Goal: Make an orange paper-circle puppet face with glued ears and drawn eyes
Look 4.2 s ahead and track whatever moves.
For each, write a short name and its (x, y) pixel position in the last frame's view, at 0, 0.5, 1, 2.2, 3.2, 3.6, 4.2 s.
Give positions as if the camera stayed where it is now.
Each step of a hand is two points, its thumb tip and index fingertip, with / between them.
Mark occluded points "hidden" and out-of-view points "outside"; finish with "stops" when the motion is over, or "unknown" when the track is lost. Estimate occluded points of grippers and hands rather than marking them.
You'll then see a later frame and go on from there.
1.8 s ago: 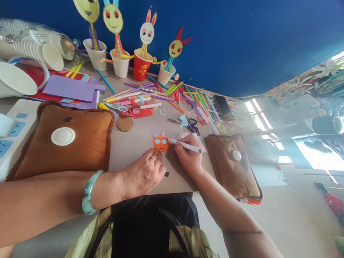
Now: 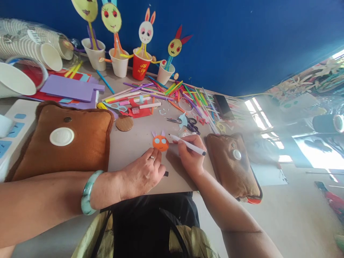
white marker pen with black tip: (188, 144) (186, 147) (180, 147) (178, 149) (177, 150) stops
right hand: (180, 140)/(182, 142) (179, 143)/(181, 144) (173, 145)/(174, 146) (171, 148)/(171, 148) (171, 148)/(172, 148) (172, 147)/(174, 148) (170, 150)/(171, 150)

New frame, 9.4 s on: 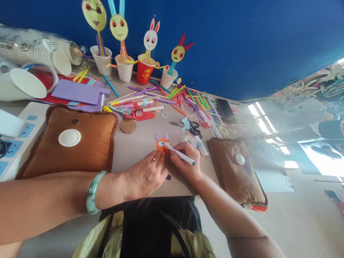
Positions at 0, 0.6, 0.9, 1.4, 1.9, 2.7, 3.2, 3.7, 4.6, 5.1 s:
white marker pen with black tip: (180, 153) (179, 154) (179, 154) (179, 154) (178, 154) (187, 154) stops
right hand: (173, 150)/(174, 152) (173, 150)/(174, 152) (172, 150)/(174, 152) (172, 150)/(173, 152) (172, 152)/(173, 153) (179, 150)/(180, 151) stops

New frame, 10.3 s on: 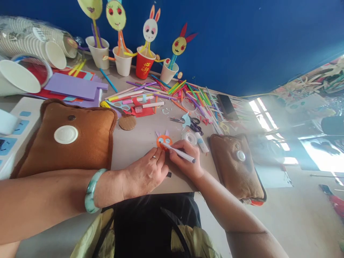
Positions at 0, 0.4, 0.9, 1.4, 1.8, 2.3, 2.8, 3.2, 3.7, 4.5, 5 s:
white marker pen with black tip: (178, 152) (177, 151) (179, 151) (180, 150) (191, 149) (188, 149) (184, 149) (184, 149) (187, 149) (186, 151) (181, 149)
right hand: (172, 150)/(172, 150) (172, 150)/(172, 150) (172, 148)/(173, 148) (174, 147)/(175, 149) (185, 145)/(186, 147) (181, 146)/(183, 149) (178, 146)/(179, 148) (178, 146)/(179, 148) (180, 146)/(181, 149) (179, 148)/(180, 148) (175, 148)/(176, 148)

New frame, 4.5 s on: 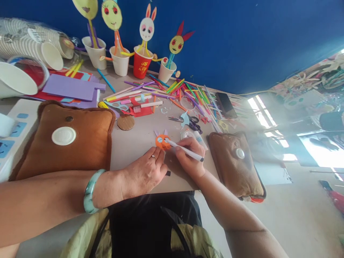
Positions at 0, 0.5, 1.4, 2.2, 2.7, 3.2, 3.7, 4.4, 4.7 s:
white marker pen with black tip: (185, 150) (180, 149) stops

